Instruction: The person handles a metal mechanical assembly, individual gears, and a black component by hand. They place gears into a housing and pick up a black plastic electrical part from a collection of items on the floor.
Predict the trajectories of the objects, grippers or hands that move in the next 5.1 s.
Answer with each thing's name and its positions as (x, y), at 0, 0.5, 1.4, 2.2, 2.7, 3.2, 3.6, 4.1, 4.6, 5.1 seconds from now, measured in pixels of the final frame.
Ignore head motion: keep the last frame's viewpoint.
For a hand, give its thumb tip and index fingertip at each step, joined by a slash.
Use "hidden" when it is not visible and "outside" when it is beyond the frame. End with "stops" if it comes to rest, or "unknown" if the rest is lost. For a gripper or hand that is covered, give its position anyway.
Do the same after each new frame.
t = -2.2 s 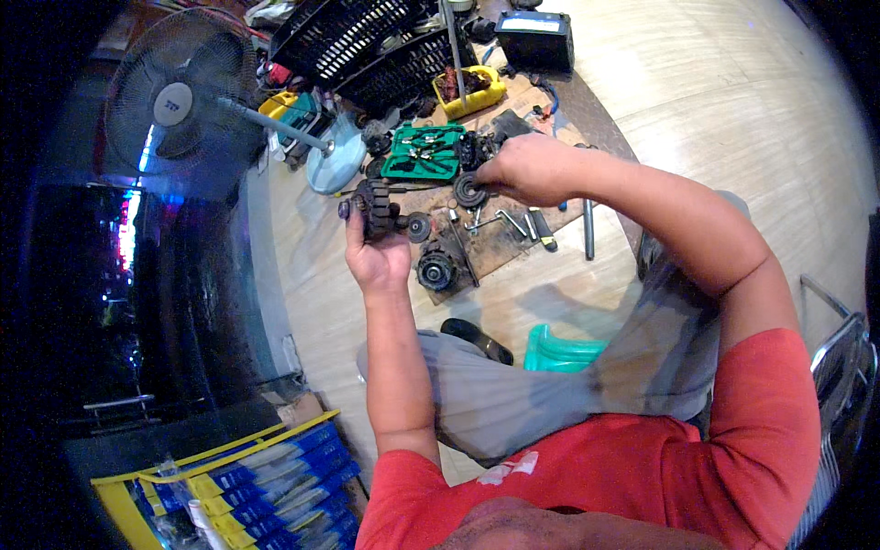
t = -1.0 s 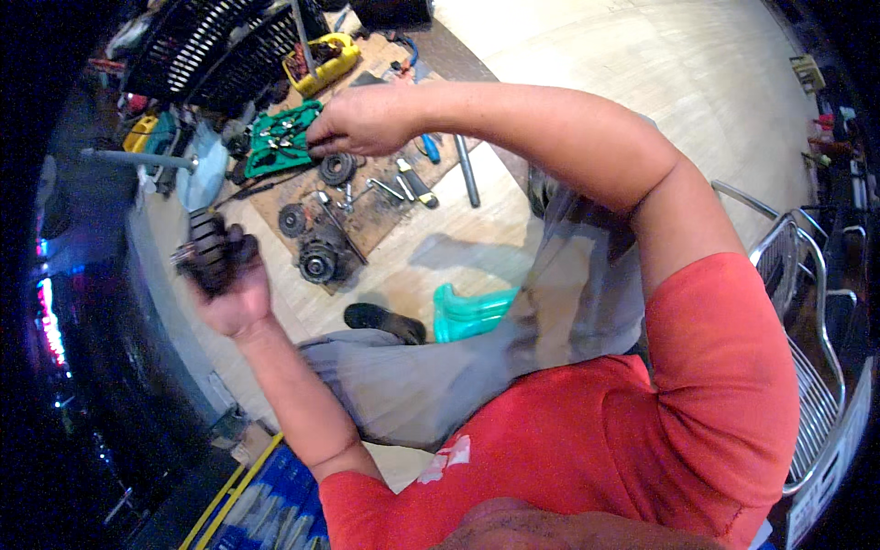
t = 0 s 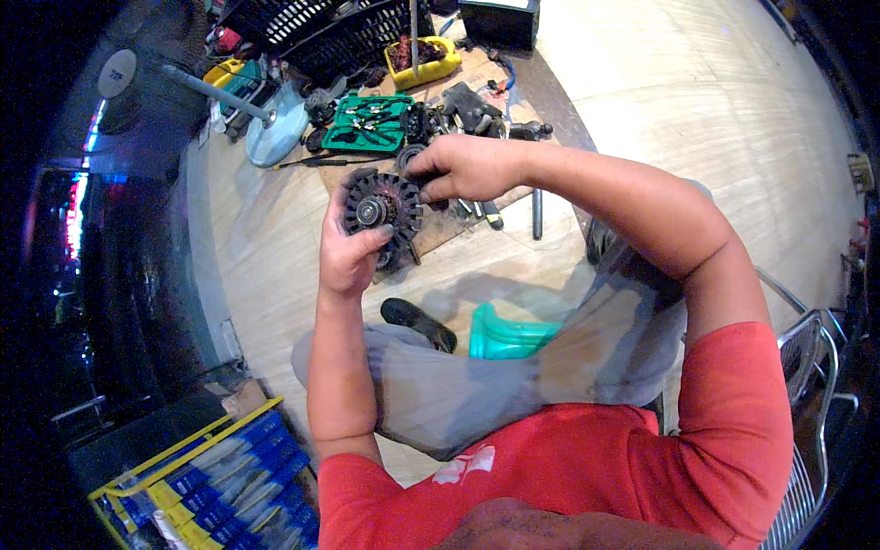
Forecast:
dark metal alternator rotor with finned fan: (381, 212) (359, 196) (356, 213) (325, 194) (350, 194) (327, 200) (324, 209) (303, 229) (307, 225) (388, 217)
left hand: (384, 232)/(369, 171) (367, 206)/(348, 170) (349, 231)/(344, 175) (341, 195)/(316, 176) (372, 201)/(334, 170) (334, 194)/(320, 184) (295, 212)/(311, 182) (267, 243)/(287, 198) (280, 237)/(301, 188) (380, 232)/(381, 177)
right hand: (424, 202)/(416, 194) (418, 186)/(420, 179) (481, 75)/(475, 71) (518, 101)/(497, 68) (400, 180)/(363, 145) (400, 201)/(405, 188) (428, 163)/(427, 159) (449, 129)/(437, 123) (473, 125)/(464, 116) (424, 222)/(396, 199)

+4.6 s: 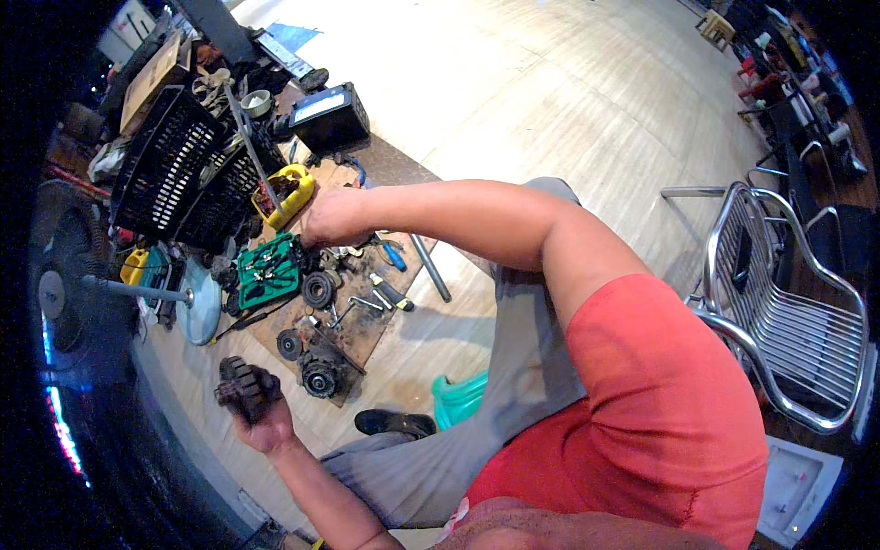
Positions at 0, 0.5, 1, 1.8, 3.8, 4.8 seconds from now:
dark metal alternator rotor with finned fan: (245, 389) (294, 359) (292, 353) (275, 374) (271, 364) (275, 361)
left hand: (229, 406)/(227, 361) (290, 374)/(276, 329) (300, 359)/(277, 332) (262, 392)/(254, 344) (280, 382)/(251, 340) (282, 373)/(258, 338)
right hand: (327, 248)/(318, 244) (325, 348)/(297, 340) (321, 325)/(315, 316) (319, 246)/(313, 245) (311, 229)/(308, 227) (300, 348)/(298, 337)

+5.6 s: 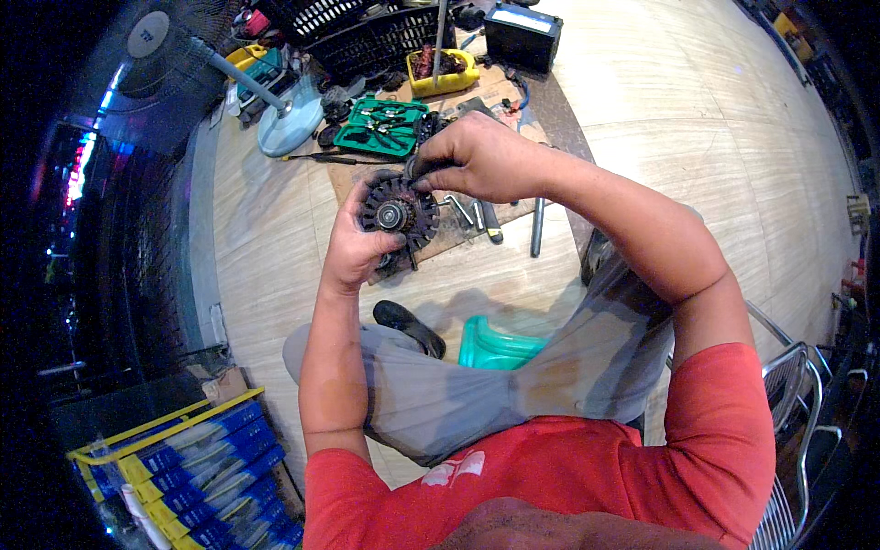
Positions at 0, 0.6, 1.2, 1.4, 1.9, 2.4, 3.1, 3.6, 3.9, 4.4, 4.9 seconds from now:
dark metal alternator rotor with finned fan: (397, 213) (363, 190) (383, 197) (369, 190) (386, 208) (365, 196) (390, 210) (358, 185) (363, 176) (362, 181) (310, 178)
left hand: (403, 238)/(392, 175) (383, 201)/(360, 167) (396, 215)/(369, 171) (386, 194)/(356, 171) (406, 230)/(382, 173) (398, 190)/(368, 168) (411, 231)/(397, 173) (386, 183)/(360, 170) (391, 188)/(368, 166) (403, 200)/(375, 165) (393, 173)/(360, 155)
right hand: (428, 187)/(428, 175) (426, 197)/(426, 189) (431, 174)/(434, 164) (430, 208)/(432, 200) (431, 172)/(435, 164) (439, 194)/(439, 189) (436, 163)/(433, 152) (424, 204)/(428, 197) (431, 173)/(437, 166) (441, 154)/(440, 145) (429, 167)/(429, 158)

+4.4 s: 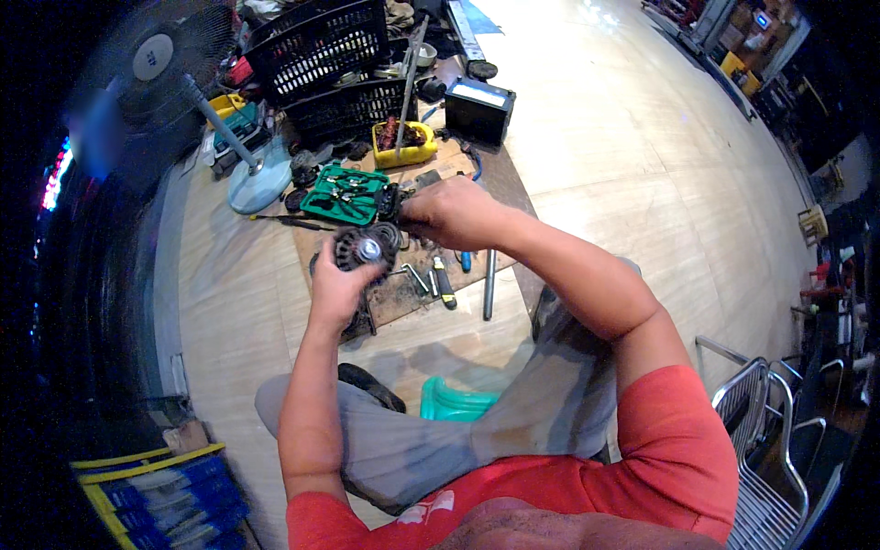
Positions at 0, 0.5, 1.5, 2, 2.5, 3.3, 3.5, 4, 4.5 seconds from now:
dark metal alternator rotor with finned fan: (364, 252) (355, 237) (313, 240) (373, 285) (360, 298) (351, 306) (351, 304) (419, 305) (419, 305)
left hand: (379, 270)/(354, 236) (370, 244)/(340, 225) (321, 229)/(316, 226) (391, 285)/(365, 274) (371, 288)/(355, 282) (361, 302)/(336, 296) (359, 299)/(333, 289) (383, 258)/(383, 235) (433, 268)/(444, 256)
right hand: (416, 229)/(415, 221) (404, 240)/(404, 232) (426, 204)/(427, 194) (404, 238)/(401, 231) (391, 260)/(388, 257) (358, 281)/(354, 281) (360, 282)/(356, 281) (445, 260)/(440, 259) (464, 244)/(471, 244)

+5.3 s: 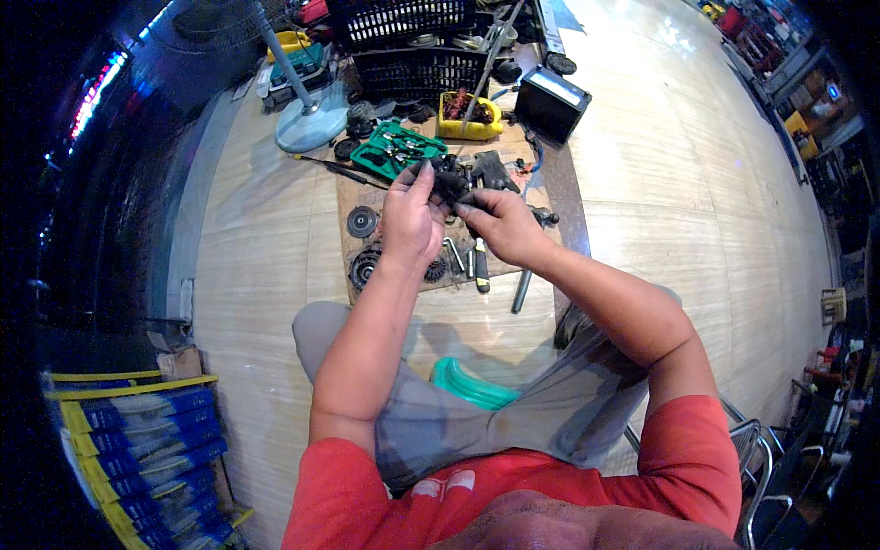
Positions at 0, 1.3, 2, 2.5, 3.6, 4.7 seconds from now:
left hand: (423, 163)/(430, 159) (457, 200)/(462, 198) (458, 205)/(456, 209) (435, 186)/(442, 177) (355, 158)/(365, 146) (454, 218)/(453, 219)
right hand: (458, 209)/(462, 218) (486, 222)/(492, 214) (472, 207)/(474, 209) (454, 214)/(454, 218) (451, 224)/(457, 221) (462, 208)/(473, 205)

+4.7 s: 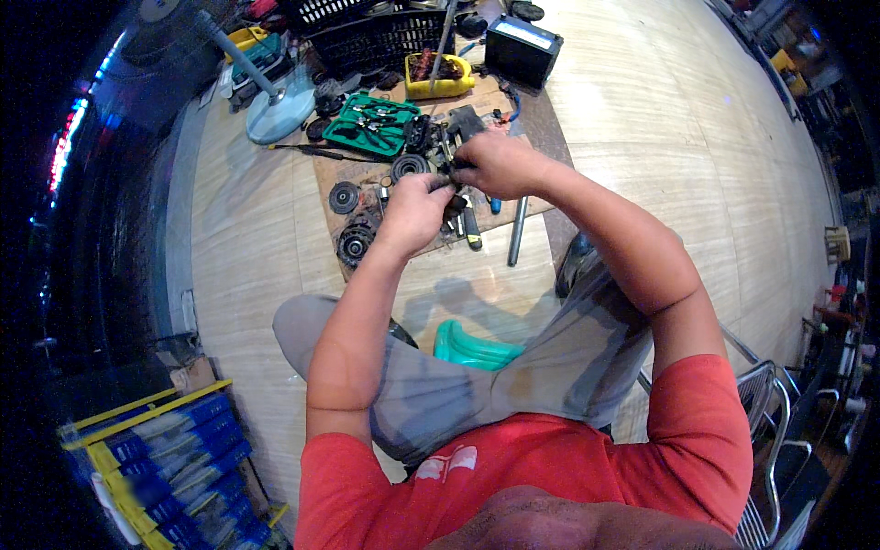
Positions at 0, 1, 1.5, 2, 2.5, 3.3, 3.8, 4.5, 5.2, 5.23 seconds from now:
left hand: (451, 190)/(450, 190) (394, 149)/(400, 139) (407, 148)/(414, 138) (374, 140)/(381, 130) (371, 140)/(379, 131) (452, 185)/(455, 185) (406, 145)/(416, 140) (372, 139)/(379, 133) (380, 144)/(386, 133) (380, 144)/(386, 132)
right hand: (459, 178)/(469, 172) (434, 190)/(438, 186) (430, 177)/(434, 175) (431, 175)/(435, 176) (437, 180)/(442, 177) (466, 165)/(474, 157) (442, 176)/(444, 174) (436, 188)/(441, 184) (449, 188)/(447, 180) (448, 188)/(446, 181)

